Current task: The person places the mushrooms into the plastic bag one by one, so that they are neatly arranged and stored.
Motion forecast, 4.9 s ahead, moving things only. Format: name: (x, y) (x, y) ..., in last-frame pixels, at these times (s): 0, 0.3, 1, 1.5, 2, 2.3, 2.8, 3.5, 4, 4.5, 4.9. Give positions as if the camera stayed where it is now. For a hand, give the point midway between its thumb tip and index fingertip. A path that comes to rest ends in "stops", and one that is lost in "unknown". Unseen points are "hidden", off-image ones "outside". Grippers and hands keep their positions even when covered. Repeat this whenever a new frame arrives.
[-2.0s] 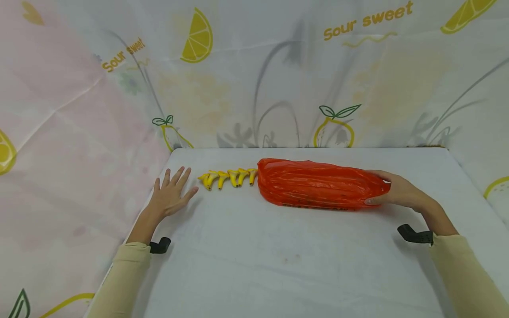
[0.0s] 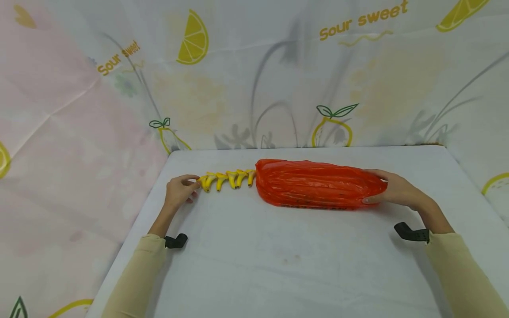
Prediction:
yellow mushroom: (203, 181) (199, 180) (205, 172) (236, 170) (263, 172) (283, 172) (307, 172) (343, 180) (350, 185) (346, 187) (345, 187)
left hand: (194, 181) (190, 179) (195, 172) (227, 168) (254, 170) (273, 171) (300, 170) (336, 177) (346, 180) (343, 181) (329, 175)

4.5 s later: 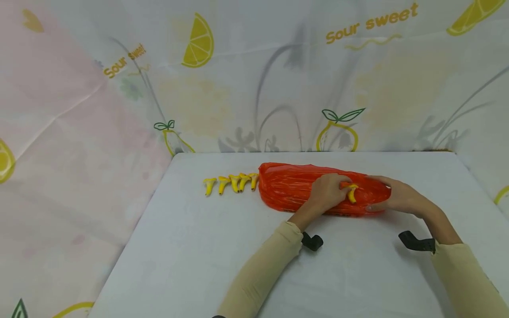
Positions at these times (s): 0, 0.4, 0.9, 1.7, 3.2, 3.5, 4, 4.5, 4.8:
yellow mushroom: (210, 185) (210, 185) (210, 185) (210, 185) (210, 185) (210, 185) (209, 181) (234, 175) (257, 175)
left hand: (348, 187) (334, 181) (302, 178) (258, 173) (204, 181) (204, 182) (204, 178) (227, 174) (248, 173)

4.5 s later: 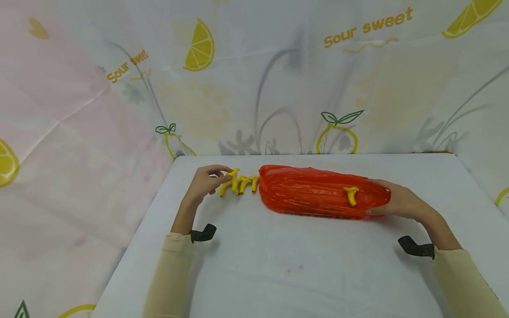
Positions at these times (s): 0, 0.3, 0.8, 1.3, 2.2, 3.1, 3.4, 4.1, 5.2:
yellow mushroom: (235, 177) (258, 176) (288, 180) (316, 187) (336, 192) stops
left hand: (228, 175) (249, 175) (280, 178) (310, 184) (333, 189) (326, 187) (314, 184) (288, 179) (244, 177)

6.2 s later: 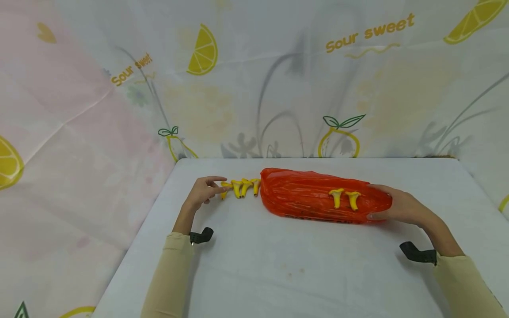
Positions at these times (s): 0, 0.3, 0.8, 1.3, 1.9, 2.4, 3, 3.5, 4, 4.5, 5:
yellow mushroom: (225, 188) (225, 188) (225, 189) (221, 188) (231, 180) (249, 177) (268, 176) (290, 179) (305, 184) (317, 188) (323, 193)
left hand: (222, 185) (221, 187) (220, 187) (216, 184) (225, 178) (242, 174) (261, 173) (285, 176) (301, 181) (313, 185) (319, 190)

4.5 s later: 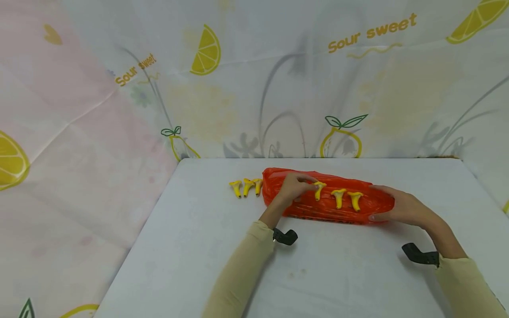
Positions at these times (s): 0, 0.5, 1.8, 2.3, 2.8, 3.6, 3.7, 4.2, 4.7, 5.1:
left hand: (315, 185) (321, 190) (310, 185) (295, 181) (278, 179) (253, 179) (250, 180) (239, 180) (233, 182) (233, 183)

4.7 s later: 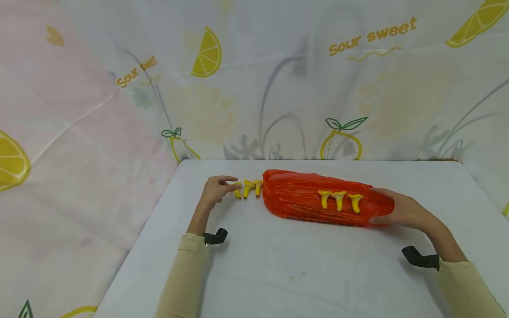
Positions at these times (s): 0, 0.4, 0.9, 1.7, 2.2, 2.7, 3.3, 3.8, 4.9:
yellow mushroom: (236, 190) (236, 190) (237, 188) (237, 187) (242, 185) (248, 182) (266, 179) (283, 182) (308, 191)
left hand: (233, 183) (233, 185) (232, 186) (231, 185) (235, 183) (242, 179) (260, 176) (277, 179) (303, 188)

